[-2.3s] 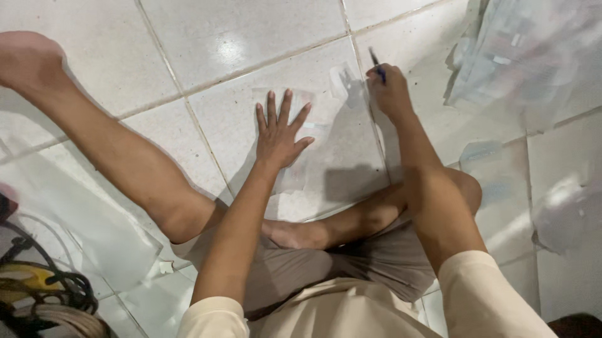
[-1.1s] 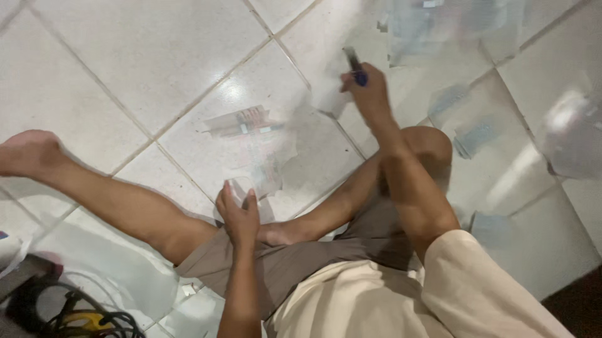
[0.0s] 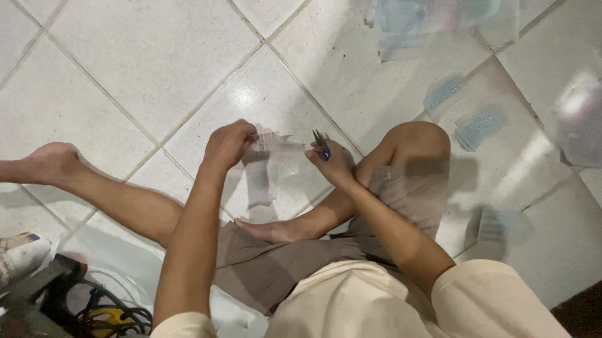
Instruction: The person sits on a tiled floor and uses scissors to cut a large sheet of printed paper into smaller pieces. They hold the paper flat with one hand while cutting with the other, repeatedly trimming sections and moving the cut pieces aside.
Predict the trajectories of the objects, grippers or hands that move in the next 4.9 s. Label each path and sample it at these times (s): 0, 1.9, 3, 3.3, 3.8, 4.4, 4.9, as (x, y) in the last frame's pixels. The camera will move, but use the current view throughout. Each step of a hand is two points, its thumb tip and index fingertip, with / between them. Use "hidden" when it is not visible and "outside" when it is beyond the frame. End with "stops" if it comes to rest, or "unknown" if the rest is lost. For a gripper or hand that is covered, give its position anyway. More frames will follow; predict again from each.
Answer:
blue-handled snip scissors: (322, 146) (398, 26) (271, 158) (307, 205) (331, 158) (321, 162) (319, 155)
large translucent printed sheet: hidden outside (302, 69) (252, 97) (242, 123) (233, 126) (231, 127)
left hand: (252, 141)/(256, 141) (205, 242)/(176, 264) (233, 108)/(220, 106) (222, 111)/(205, 117) (231, 155)/(236, 158) (267, 137)/(255, 122) (281, 130)/(264, 110)
right hand: (307, 153)/(313, 147) (393, 30)/(406, 29) (284, 146)/(281, 146) (310, 192)/(307, 188) (332, 168)/(331, 153) (319, 157)/(311, 163) (319, 152)/(312, 164)

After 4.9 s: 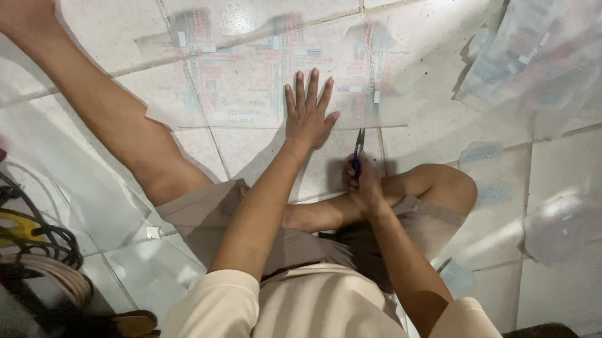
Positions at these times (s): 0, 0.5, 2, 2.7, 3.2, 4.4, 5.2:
blue-handled snip scissors: (358, 154) (351, 148) (346, 138) (349, 123) (351, 114) (329, 101) (320, 89)
left hand: (338, 111)/(330, 80) (340, 114)/(330, 80) (340, 125)/(330, 79) (340, 125)/(329, 78) (340, 126)/(330, 79) (334, 126)/(312, 73) (320, 106)/(310, 72)
right hand: (361, 151)/(347, 159) (355, 146)/(343, 158) (351, 146)/(339, 158) (354, 129)/(346, 143) (358, 117)/(352, 137) (337, 104)/(330, 125) (324, 91)/(313, 97)

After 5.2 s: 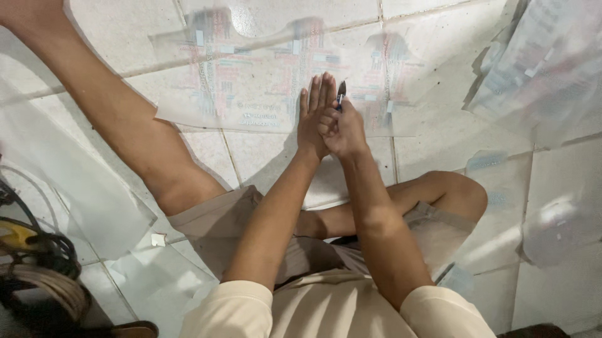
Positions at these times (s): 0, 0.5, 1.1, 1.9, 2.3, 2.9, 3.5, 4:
blue-handled snip scissors: (340, 96) (347, 89) (348, 94) (360, 78) (366, 51) (454, 97) outside (573, 285)
translucent cutout with red and blue print: hidden hidden hidden hidden (400, 54) (418, 46) (540, 152) (560, 238)
left hand: (338, 113)/(331, 78) (341, 124)/(338, 81) (343, 81)/(356, 57) (346, 84)/(353, 51) (347, 82)/(355, 49) (340, 111)/(339, 81) (319, 180)/(320, 157) (332, 181)/(326, 155)
right hand: (343, 97)/(334, 104) (349, 94)/(338, 101) (350, 96)/(337, 107) (365, 81)/(354, 101) (370, 55)/(365, 78) (444, 95)/(437, 105) (595, 193)/(594, 195) (570, 278)/(564, 279)

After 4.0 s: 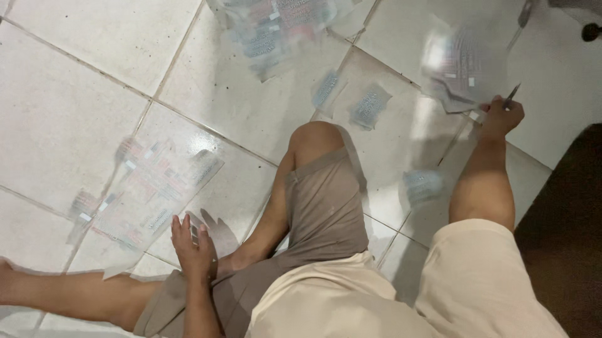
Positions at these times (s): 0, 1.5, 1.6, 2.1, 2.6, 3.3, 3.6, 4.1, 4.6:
blue-handled snip scissors: (510, 98) (202, 194) (200, 194) (199, 192) (187, 187) (178, 183) (177, 182) (170, 164) (188, 135)
translucent cutout with red and blue print: (468, 70) (447, 74) stops
left hand: (200, 228)/(186, 215) (175, 186)/(158, 172) (177, 185)/(158, 172) (186, 187)/(158, 170) stops
right hand: (501, 95)/(500, 100) (207, 194)/(209, 208) (206, 194)/(208, 207) (203, 192)/(207, 205) (191, 186)/(199, 199) (185, 182)/(189, 197) (183, 180)/(182, 194) (173, 160)/(170, 172) (193, 147)/(191, 137)

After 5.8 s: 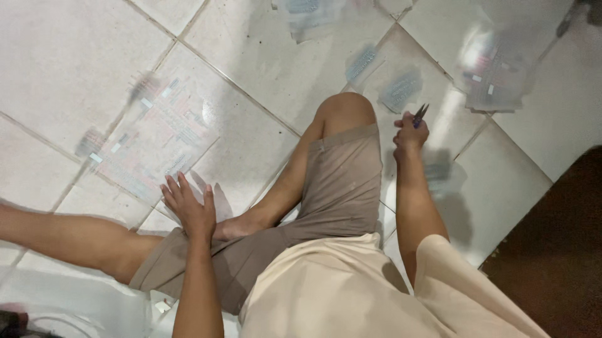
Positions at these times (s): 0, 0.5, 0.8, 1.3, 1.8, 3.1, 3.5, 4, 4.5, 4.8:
blue-handled snip scissors: (419, 116) (289, 121) (230, 149) (231, 170) (231, 167) (223, 146) (213, 144) (213, 137) (207, 133) (194, 142)
large translucent printed sheet: (155, 141) (150, 144) (157, 144) (172, 142) (174, 140) (165, 138) stops
left hand: (210, 187)/(179, 173) (190, 159)/(160, 153) (185, 170)/(157, 150) (188, 165)/(160, 157) (200, 150)/(179, 137) (214, 151)/(178, 135) (220, 149)/(177, 134) (221, 148)/(178, 135) (220, 149)/(171, 139) (217, 149)/(170, 140)
right hand: (406, 114)/(405, 116) (286, 128)/(285, 109) (233, 148)/(232, 157) (234, 169)/(235, 181) (230, 163)/(231, 176) (229, 146)/(232, 162) (218, 141)/(224, 156) (215, 132)/(227, 146) (208, 129)/(228, 136) (198, 139)/(213, 152)

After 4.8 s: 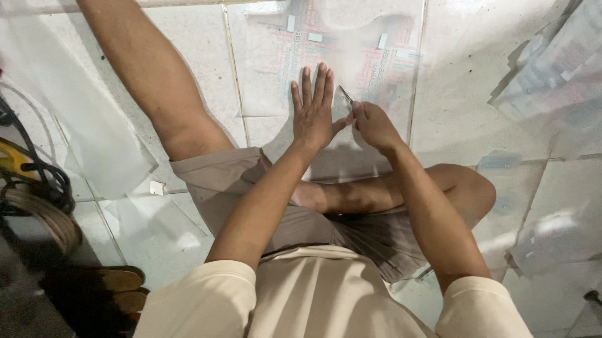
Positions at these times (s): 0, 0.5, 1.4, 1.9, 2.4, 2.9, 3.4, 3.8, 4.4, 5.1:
blue-handled snip scissors: (348, 98) (341, 90) (351, 55) outside (472, 53) (571, 310) (560, 262) (345, 148) (339, 139) (337, 129)
large translucent printed sheet: (325, 61) (325, 61) (325, 61) (325, 61) (325, 61) (325, 61) (293, 69) (313, 72) stops
translucent cutout with red and blue print: hidden hidden (384, 62) (384, 62) (424, 60) (584, 269) (540, 247) stops
left hand: (351, 118)/(329, 72) (339, 115)/(327, 73) (348, 120)/(327, 72) (352, 120)/(327, 72) (359, 123)/(329, 74) (335, 136)/(312, 93) (271, 106)/(263, 73) (298, 119)/(286, 86) (326, 108)/(329, 77) (329, 120)/(329, 77)
right hand: (355, 100)/(353, 123) (347, 93)/(330, 105) (359, 57)/(347, 78) outside/(434, 21) (470, 54)/(473, 55) (557, 284)/(559, 290) (558, 267)/(553, 251) (355, 153)/(341, 153) (345, 140)/(330, 147) (343, 130)/(332, 143)

